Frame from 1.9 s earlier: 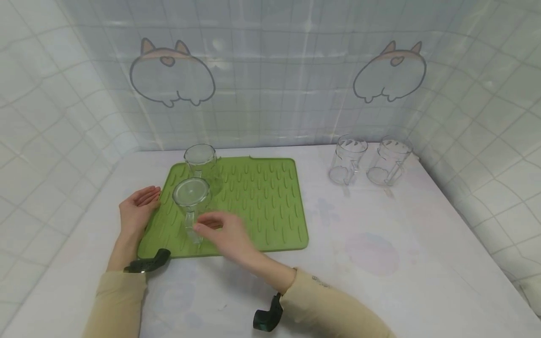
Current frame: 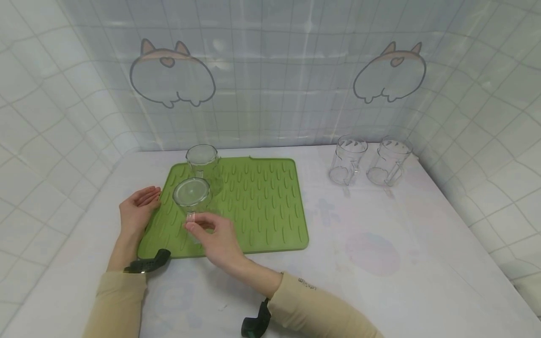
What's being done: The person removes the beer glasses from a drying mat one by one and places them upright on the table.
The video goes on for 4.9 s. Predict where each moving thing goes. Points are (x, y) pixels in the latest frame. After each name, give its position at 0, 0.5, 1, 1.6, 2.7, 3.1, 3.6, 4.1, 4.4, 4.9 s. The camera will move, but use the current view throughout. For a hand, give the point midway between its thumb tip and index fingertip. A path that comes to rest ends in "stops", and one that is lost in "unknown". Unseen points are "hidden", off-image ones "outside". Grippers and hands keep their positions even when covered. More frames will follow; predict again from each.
clear glass beer mug: (196, 207) (197, 207) (207, 204) (218, 198) (254, 188) (267, 186) (279, 184) stops
left hand: (145, 195) (146, 194) (146, 194) (147, 194) (146, 194) (146, 195) (146, 195) (146, 194) (146, 189) (153, 179)
right hand: (175, 225) (176, 225) (188, 223) (200, 218) (238, 205) (252, 204) (265, 203) (269, 203) stops

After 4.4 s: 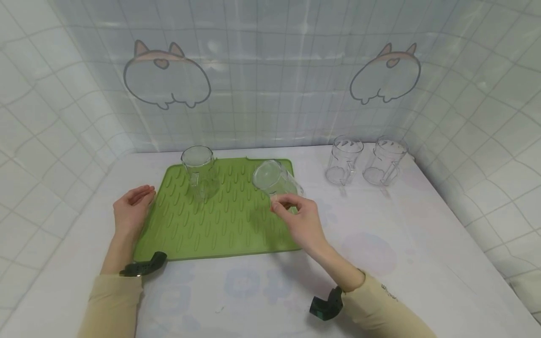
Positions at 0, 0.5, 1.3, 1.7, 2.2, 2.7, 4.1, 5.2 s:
clear glass beer mug: (277, 184) (278, 184) (278, 183) (280, 183) (279, 182) (278, 182) (270, 193) (265, 191)
left hand: (141, 191) (149, 181) (165, 166) (176, 165) (201, 172) (226, 183) (241, 191) (234, 186)
right hand: (265, 207) (265, 207) (265, 207) (266, 207) (265, 207) (263, 207) (253, 222) (249, 217)

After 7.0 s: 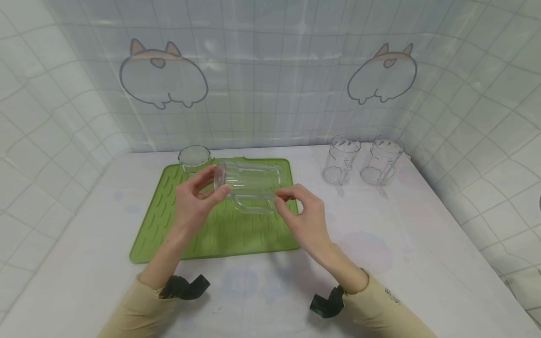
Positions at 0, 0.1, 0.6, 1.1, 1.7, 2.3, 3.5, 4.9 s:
left hand: (215, 177) (213, 176) (208, 174) (212, 175) (218, 179) (222, 183) (230, 194) (240, 202)

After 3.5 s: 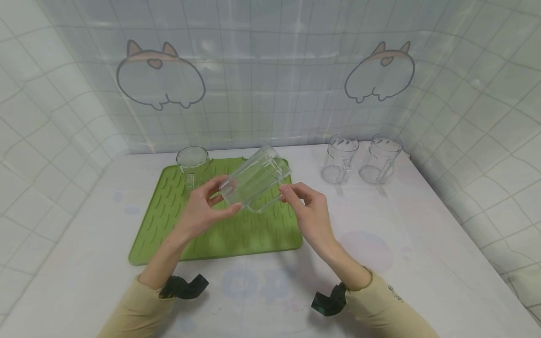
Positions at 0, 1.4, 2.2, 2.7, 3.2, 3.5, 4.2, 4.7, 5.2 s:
clear glass beer mug: (254, 177) (256, 183) (254, 184) (253, 185) (255, 184) (255, 184) (258, 184) (271, 183) (283, 185)
left hand: (228, 194) (238, 203) (239, 206) (238, 205) (236, 203) (235, 201) (201, 177) (158, 163) (138, 173)
right hand: (273, 191) (264, 196) (258, 201) (258, 203) (259, 201) (259, 201) (263, 201) (274, 200) (288, 202)

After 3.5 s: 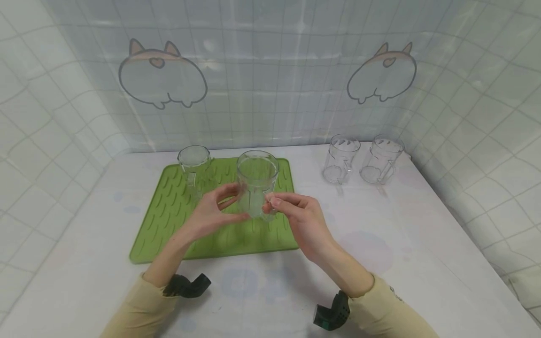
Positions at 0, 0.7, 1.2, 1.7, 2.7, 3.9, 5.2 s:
clear glass beer mug: (257, 184) (260, 184) (273, 183) (285, 185) (306, 189) (335, 191) (381, 190)
left hand: (237, 201) (202, 177) (160, 162) (140, 172) (127, 191) (137, 197) (138, 199)
right hand: (261, 201) (265, 201) (276, 200) (290, 202) (314, 205) (345, 203) (394, 198)

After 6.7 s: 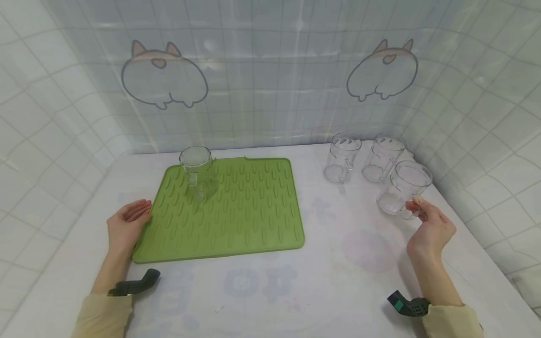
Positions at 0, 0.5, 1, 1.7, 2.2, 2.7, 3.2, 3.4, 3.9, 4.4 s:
right hand: (417, 197) (417, 197) (415, 198) (420, 200) (440, 205) (415, 206) (353, 203) (338, 202) (287, 194) (235, 192)

